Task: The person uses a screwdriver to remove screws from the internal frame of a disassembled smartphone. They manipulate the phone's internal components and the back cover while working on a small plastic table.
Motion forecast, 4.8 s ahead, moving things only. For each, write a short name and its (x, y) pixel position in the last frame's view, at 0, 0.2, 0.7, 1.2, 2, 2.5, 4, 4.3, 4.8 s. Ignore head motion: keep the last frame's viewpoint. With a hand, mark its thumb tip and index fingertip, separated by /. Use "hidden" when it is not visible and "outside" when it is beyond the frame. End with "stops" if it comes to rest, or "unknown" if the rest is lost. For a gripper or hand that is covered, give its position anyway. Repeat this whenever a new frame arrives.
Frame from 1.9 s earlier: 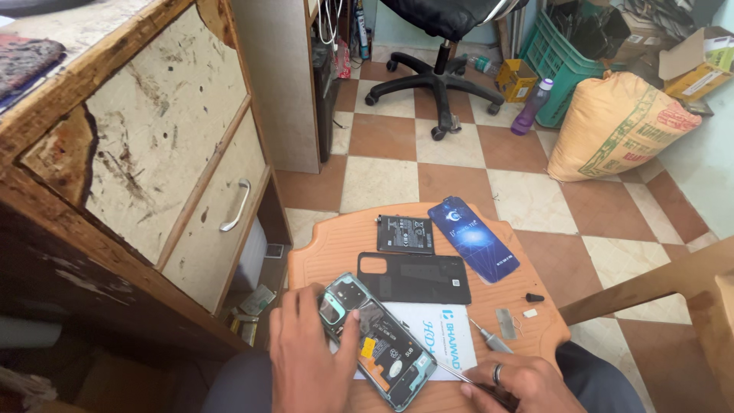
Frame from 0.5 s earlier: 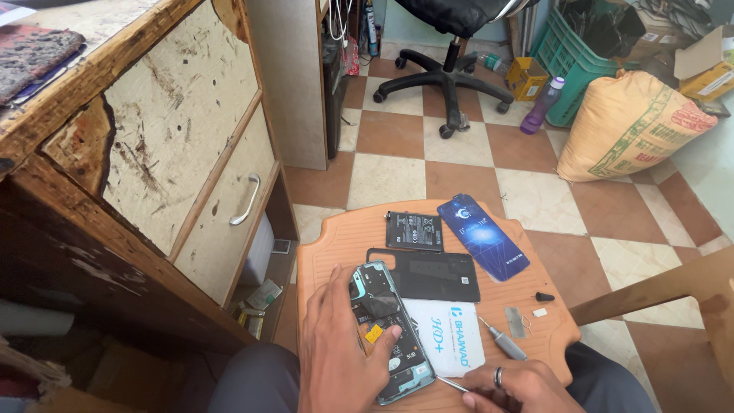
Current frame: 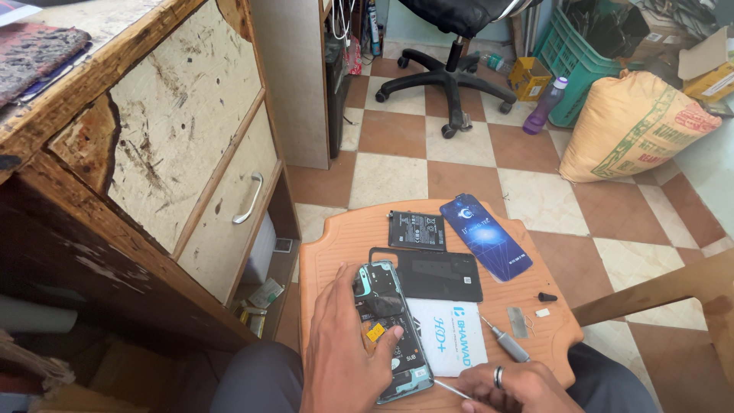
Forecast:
metal tweezers: (466, 396) (464, 398) (473, 374) (479, 376) (473, 376) (481, 376) (469, 363) (490, 352) (473, 370)
left hand: (395, 334)/(354, 259) (395, 334)/(355, 260) (416, 363)/(423, 329) (431, 376)/(439, 356) (428, 362)/(435, 346) (438, 366)/(436, 363) (422, 354)/(422, 329) (418, 342)/(418, 323) (440, 368)/(437, 359)
right hand: (468, 404)/(457, 380) (466, 403)/(455, 384) (475, 383)/(464, 363) (477, 384)/(473, 366) (477, 373)/(481, 362) (474, 376)/(477, 367) (476, 370)/(481, 353) (491, 361)/(494, 342) (475, 378)/(475, 356)

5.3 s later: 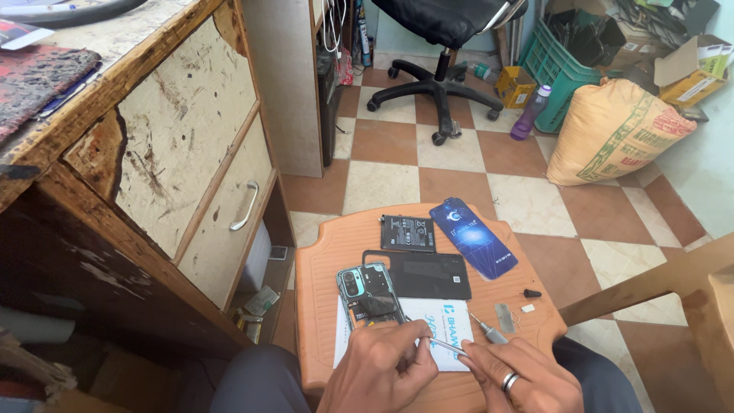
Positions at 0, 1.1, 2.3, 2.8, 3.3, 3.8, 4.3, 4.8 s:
metal tweezers: (461, 352) (466, 366) (497, 336) (465, 353) (471, 359) (460, 354) (459, 351) (496, 335)
left hand: (429, 348)/(424, 336) (427, 372)/(430, 349) (382, 324)/(388, 315) (432, 356)/(436, 337) (437, 366)/(433, 348) (430, 358)/(425, 341) (428, 351)/(426, 338) (367, 314)/(371, 304)
right hand: (469, 363)/(471, 340) (463, 369)/(473, 359) (506, 342)/(505, 329) (477, 358)/(475, 347) (477, 366)/(478, 350) (465, 365)/(465, 348) (471, 361)/(466, 339) (507, 345)/(502, 328)

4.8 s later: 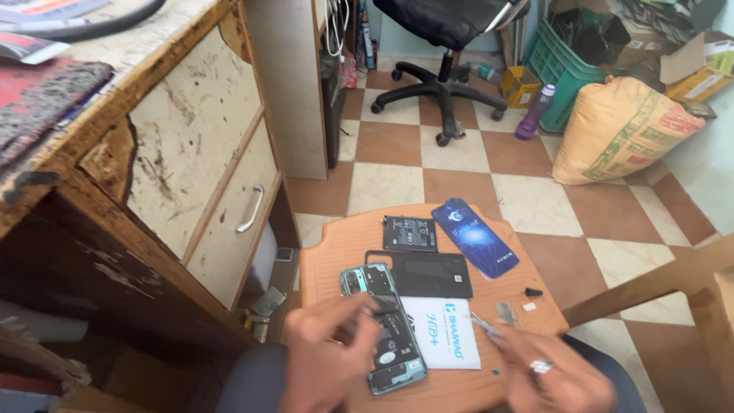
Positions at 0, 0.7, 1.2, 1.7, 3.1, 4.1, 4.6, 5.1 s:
metal tweezers: (495, 334) (456, 349) (454, 347) (451, 342) (452, 347) (456, 351) (446, 371) (440, 366)
left hand: (367, 314)/(371, 304) (430, 352)/(427, 339) (426, 352)/(423, 332) (419, 341)/(417, 330) (425, 349)/(416, 345) (303, 300)/(292, 283) (389, 326)/(340, 260) (375, 324)/(323, 277)
right hand: (507, 344)/(501, 327) (460, 358)/(461, 339) (461, 355)/(465, 340) (466, 350)/(464, 333) (456, 351)/(458, 337) (466, 356)/(459, 339) (404, 407)/(438, 376) (407, 386)/(435, 345)

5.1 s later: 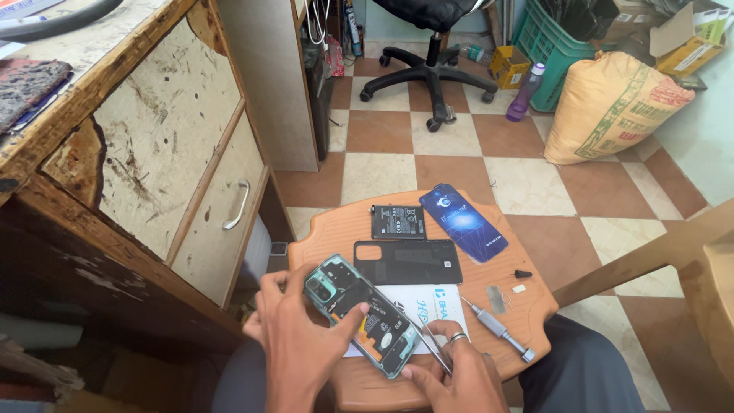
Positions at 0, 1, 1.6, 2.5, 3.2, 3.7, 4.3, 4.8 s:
metal tweezers: (437, 350) (449, 341) (442, 333) (440, 314) (446, 310) (447, 320) (455, 318) (451, 323)
left hand: (368, 312)/(315, 268) (415, 345)/(404, 306) (416, 345)/(409, 307) (415, 347)/(407, 307) (417, 350)/(409, 308) stops
right hand: (405, 372)/(432, 330) (451, 355)/(440, 318) (448, 351)/(439, 319) (449, 317)/(459, 318) (454, 319)/(436, 298) (456, 325)/(454, 316) (451, 324)/(440, 302) (447, 328)/(449, 313)

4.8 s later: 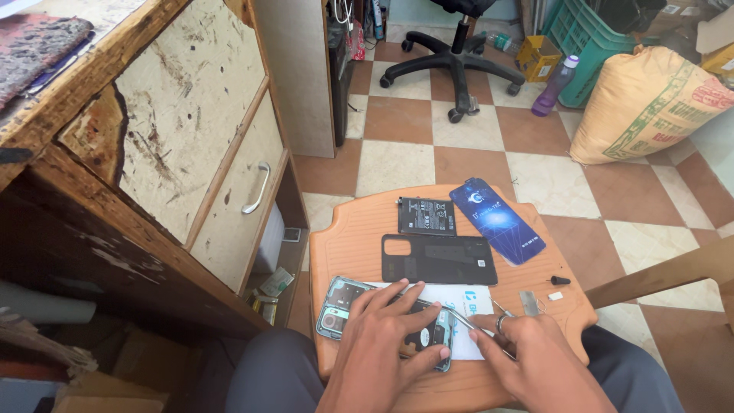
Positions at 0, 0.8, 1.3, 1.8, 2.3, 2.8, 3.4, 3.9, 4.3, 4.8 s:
opened teal smartphone: (380, 321) (379, 322) (382, 326) (389, 331) (395, 340) (391, 335) stops
metal tweezers: (477, 330) (470, 324) (471, 325) (480, 340) (479, 363) (480, 390) stops
left hand: (446, 361)/(436, 308) (444, 361)/(436, 311) (443, 371)/(437, 321) (441, 383)/(434, 329) (414, 397)/(395, 298) (400, 397)/(336, 267) (400, 391)/(340, 270) stops
right hand: (473, 336)/(474, 320) (475, 334)/(477, 327) (506, 339)/(479, 319) (490, 348)/(489, 333) (490, 371)/(480, 354) (489, 403)/(470, 376) (480, 404)/(471, 379) (477, 401)/(474, 383) stops

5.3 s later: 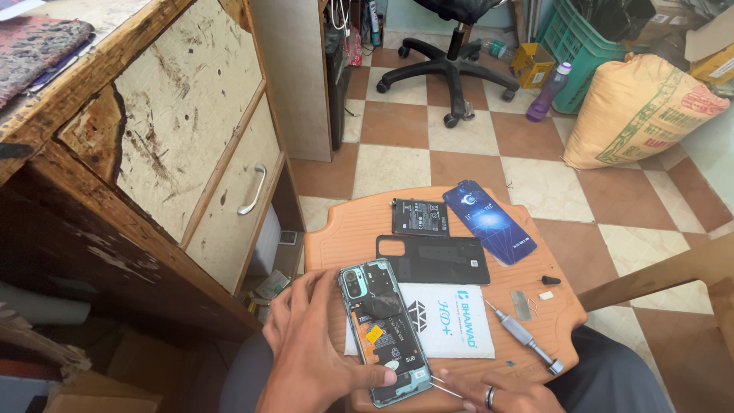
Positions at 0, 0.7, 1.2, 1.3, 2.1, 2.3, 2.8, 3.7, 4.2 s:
metal tweezers: (459, 394) (451, 391) (455, 393) (454, 389) (457, 388) (455, 383) (451, 384) (461, 398) (461, 369)
left hand: (394, 387)/(335, 269) (392, 384)/(334, 267) (393, 384)/(335, 267) (393, 384)/(333, 267) (395, 387)/(334, 270) (394, 386)/(337, 268) (389, 390)/(337, 272) (388, 389)/(339, 274) (395, 371)/(352, 265)
right hand: (468, 404)/(445, 368) (479, 402)/(458, 379) (474, 406)/(456, 378) (476, 407)/(456, 379) (483, 397)/(454, 369) (476, 393)/(457, 372) (465, 390)/(467, 387) (472, 398)/(455, 378) (467, 382)/(453, 354)

